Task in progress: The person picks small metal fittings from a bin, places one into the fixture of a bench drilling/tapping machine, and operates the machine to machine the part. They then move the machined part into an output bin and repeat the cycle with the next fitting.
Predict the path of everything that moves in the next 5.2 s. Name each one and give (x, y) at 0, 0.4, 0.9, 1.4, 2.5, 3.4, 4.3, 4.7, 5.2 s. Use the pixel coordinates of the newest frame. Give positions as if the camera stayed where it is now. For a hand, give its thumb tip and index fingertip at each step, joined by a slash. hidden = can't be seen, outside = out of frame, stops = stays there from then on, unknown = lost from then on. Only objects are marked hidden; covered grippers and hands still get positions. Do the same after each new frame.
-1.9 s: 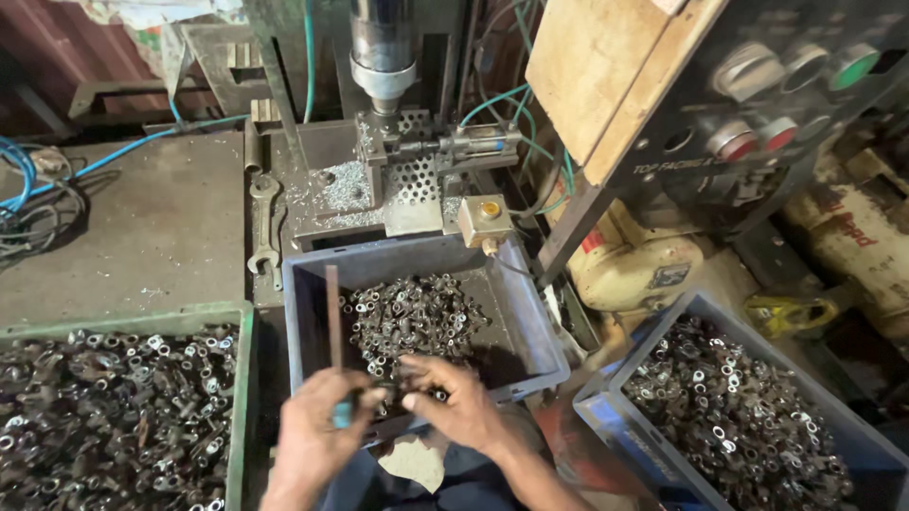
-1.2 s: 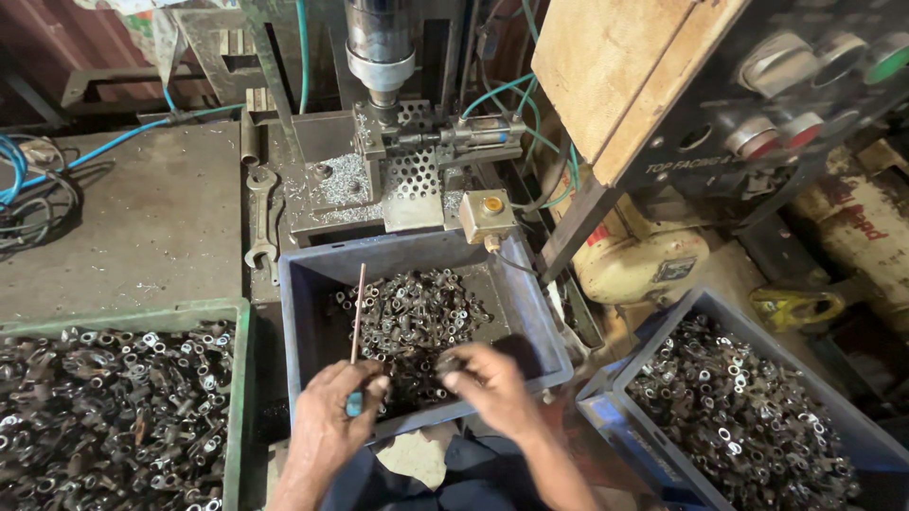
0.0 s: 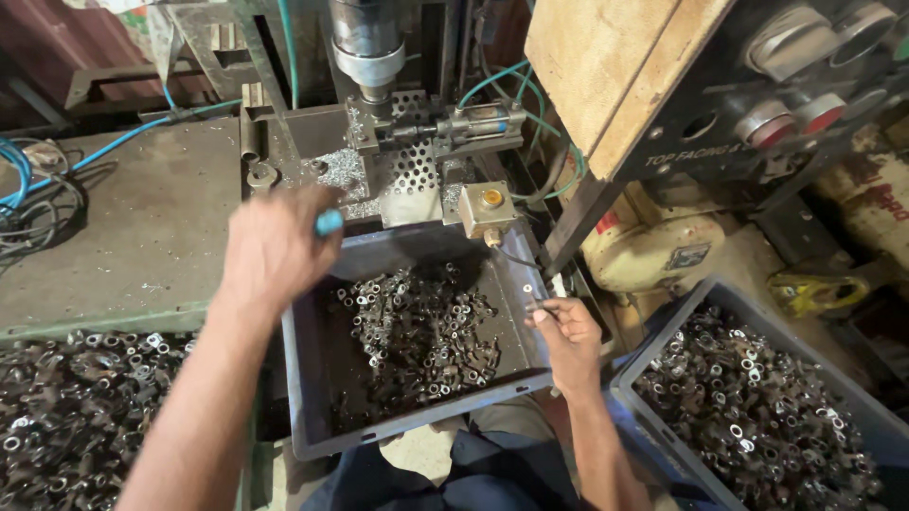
hand file with blue handle: (334, 213) (380, 153) (391, 150) (392, 142) (353, 318) (348, 300) (187, 341) (197, 361) (179, 367)
small metal fitting: (537, 305) (530, 305) (524, 306) (524, 307) (413, 143) (383, 128) stops
left hand: (335, 218)/(333, 202) (350, 149)/(341, 159) (358, 143)/(351, 153) (367, 153)/(360, 147) (348, 335)/(352, 307) (345, 329)/(347, 308) (207, 375)/(202, 372) (207, 401)/(213, 405) (204, 412)/(206, 409)
right hand: (538, 313)/(541, 303) (532, 320)/(536, 310) (528, 323)/(531, 312) (530, 320)/(531, 308) (428, 139)/(431, 139) (485, 213)/(497, 193) (517, 325)/(530, 302) (517, 330)/(529, 308) (520, 331)/(529, 310)

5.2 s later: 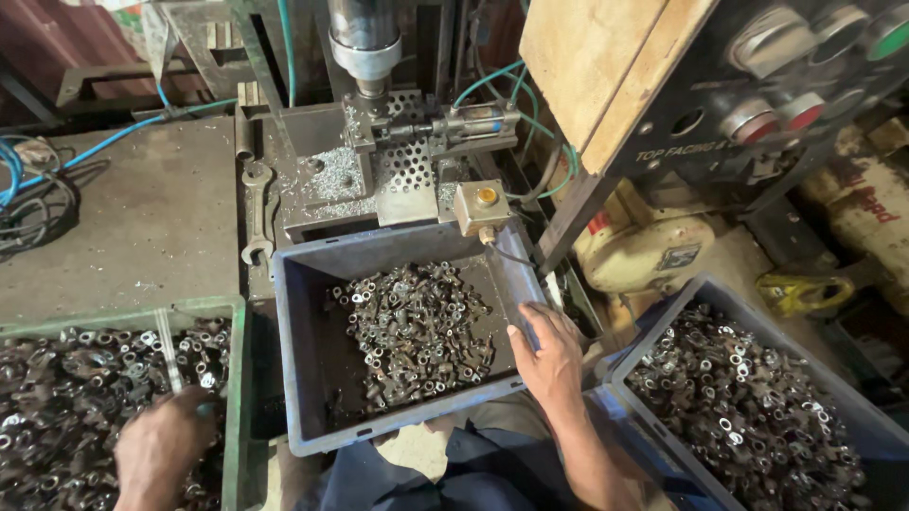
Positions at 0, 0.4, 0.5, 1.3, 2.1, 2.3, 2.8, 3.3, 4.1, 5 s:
hand file with blue handle: (172, 366) (324, 390) (358, 336) (330, 323) (345, 334) (321, 294) (364, 153) (377, 139) (347, 289) (342, 285)
small metal fitting: hidden (345, 359) (401, 335) (536, 290) (540, 291) (534, 296) (527, 298) (527, 297) (398, 164) (380, 127)
left hand: (198, 411)/(200, 408) (341, 376)/(335, 364) (388, 387)/(387, 347) (337, 368)/(339, 324) (338, 360)/(337, 339) (329, 298)/(326, 283) (331, 157)/(333, 157) (346, 158)/(339, 152) (341, 318)/(348, 302) (340, 314)/(343, 300)
right hand: (514, 328)/(523, 307) (408, 369)/(404, 337) (408, 351)/(400, 324) (529, 309)/(542, 288) (540, 307)/(547, 296) (536, 311)/(541, 301) (528, 314)/(531, 302) (527, 315)/(531, 303) (414, 167)/(413, 164) (464, 213)/(473, 183)

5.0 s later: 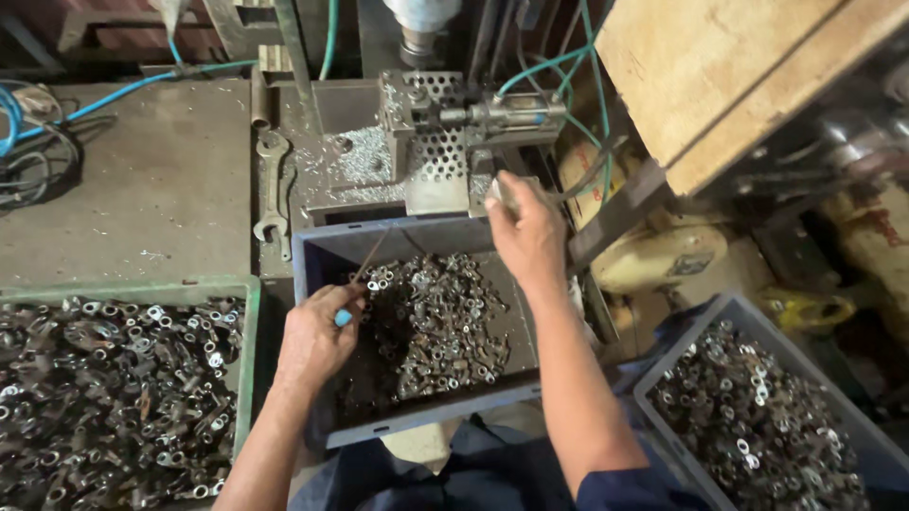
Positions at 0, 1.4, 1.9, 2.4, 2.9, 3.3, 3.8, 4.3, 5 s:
hand file with blue handle: (361, 273) (206, 326) (208, 323) (213, 366) (360, 332) (337, 321) (364, 319) (359, 316) (407, 133)
small metal fitting: hidden hidden hidden hidden (412, 400) (493, 339) (555, 303) (561, 302) (566, 300)
left hand: (358, 302)/(361, 288) (215, 362)/(231, 351) (217, 361)/(233, 346) (217, 370)/(202, 354) (404, 389)/(392, 375) (380, 370)/(371, 337) (364, 378)/(357, 317) (363, 325)/(365, 306) (370, 122)/(361, 132)
right hand: (493, 207)/(505, 177) (539, 327)/(555, 305) (540, 323)/(554, 304) (539, 323)/(552, 303) (418, 394)/(406, 364) (487, 343)/(492, 320) (543, 314)/(550, 297) (549, 308)/(556, 292) (555, 310)/(560, 299)

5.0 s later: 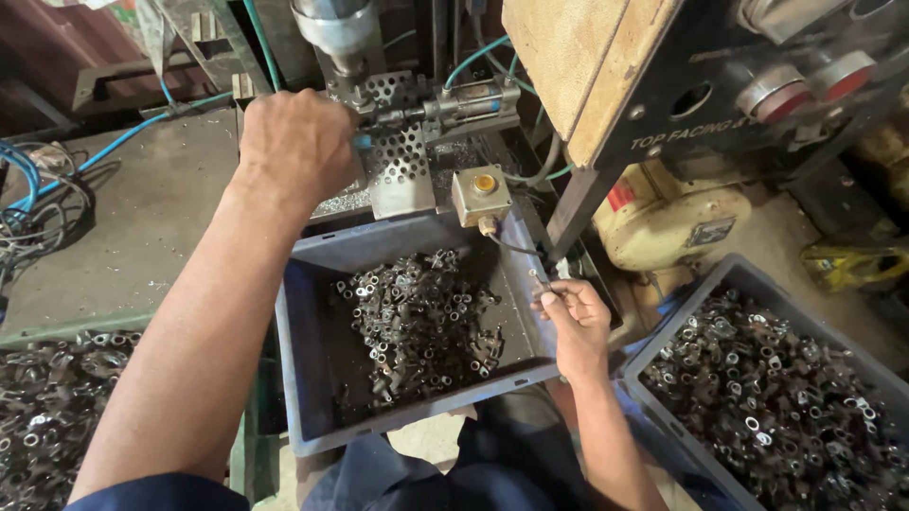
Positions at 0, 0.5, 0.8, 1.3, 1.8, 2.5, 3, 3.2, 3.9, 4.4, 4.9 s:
hand file with blue handle: (364, 139) (338, 229) (348, 293) (348, 289) (347, 290) (206, 313) (229, 349) (232, 355) (206, 368) (315, 335) (365, 334)
small metal fitting: (541, 287) (537, 282) (447, 221) (398, 135) (366, 116) stops
small metal fitting: hidden hidden hidden hidden hidden hidden hidden hidden hidden (372, 377) (408, 377)
left hand: (324, 134)/(319, 145) (325, 242)/(325, 221) (345, 310)/(344, 293) (346, 308)/(346, 287) (345, 307)/(347, 286) (227, 345)/(224, 329) (240, 390)/(248, 392) (240, 402)/(250, 391) (235, 409)/(240, 397) (354, 386)/(359, 374) (397, 376)/(401, 377)
right hand: (547, 297)/(551, 286) (550, 290)/(553, 276) (481, 230)/(473, 218) (419, 127)/(420, 127) (472, 198)/(488, 166) (505, 324)/(515, 298) (502, 325)/(509, 301) (501, 324)/(508, 300) (502, 325)/(510, 303) (394, 398)/(386, 353) (415, 393)/(414, 370)

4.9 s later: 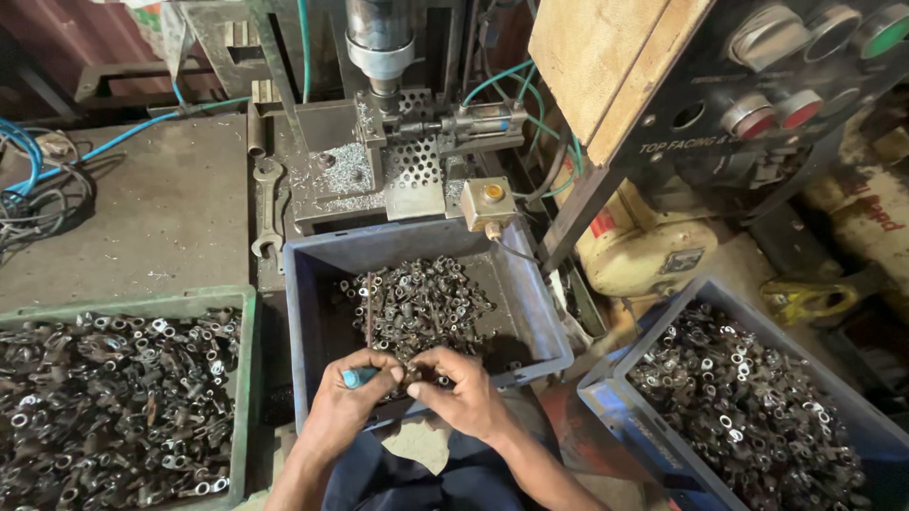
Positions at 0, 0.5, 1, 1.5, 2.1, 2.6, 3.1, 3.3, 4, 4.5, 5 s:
hand file with blue handle: (369, 329) (349, 335) (347, 242) (382, 145) (325, 145) (352, 286) (353, 285) (354, 285) (306, 291) (204, 333) (212, 358)
small metal fitting: (409, 372) (537, 287) (530, 293) (528, 292) (522, 293) (420, 189) (401, 139) (391, 125) stops
left hand: (398, 371)/(401, 373) (378, 382)/(368, 354) (339, 261)/(333, 242) (353, 144)/(351, 145) (342, 157)/(346, 145) (350, 297)/(350, 282) (352, 300)/(351, 284) (353, 300)/(353, 283) (318, 290)/(310, 276) (215, 379)/(222, 361) (216, 406)/(223, 400)
right hand: (415, 389)/(414, 367) (539, 300)/(539, 282) (527, 310)/(531, 300) (522, 316)/(524, 306) (525, 310)/(527, 300) (446, 194)/(443, 185) (425, 135)/(426, 136) (419, 157)/(423, 144) (489, 309)/(503, 281) (495, 325)/(503, 304) (493, 329)/(500, 306)

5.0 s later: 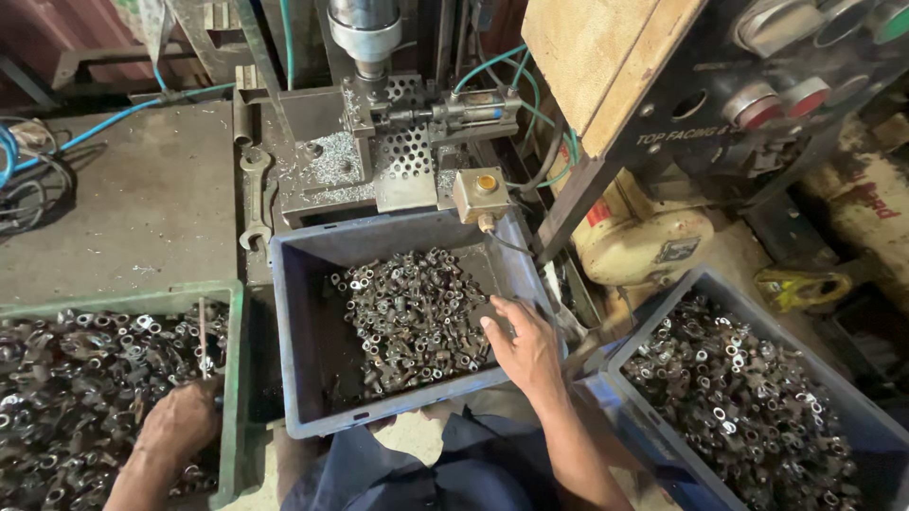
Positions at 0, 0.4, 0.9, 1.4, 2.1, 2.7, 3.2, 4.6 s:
hand file with blue handle: (203, 352) (210, 350) (168, 345) (315, 316) (377, 322) (350, 247) (369, 140) (340, 272)
small metal fitting: hidden hidden hidden (383, 345) (423, 340) (512, 298) (514, 306) (411, 149)
left hand: (208, 400)/(215, 394) (211, 392)/(218, 395) (208, 390)/(210, 379) (370, 357)/(367, 347) (413, 367)/(410, 351) (341, 283)/(345, 240) (336, 138)/(329, 142) (336, 287)/(335, 271)
right hand: (487, 322)/(494, 298) (486, 318)/(493, 296) (485, 317)/(493, 294) (398, 363)/(392, 322) (427, 345)/(420, 334) (511, 303)/(517, 287) (510, 307)/(522, 297) (423, 147)/(424, 146)

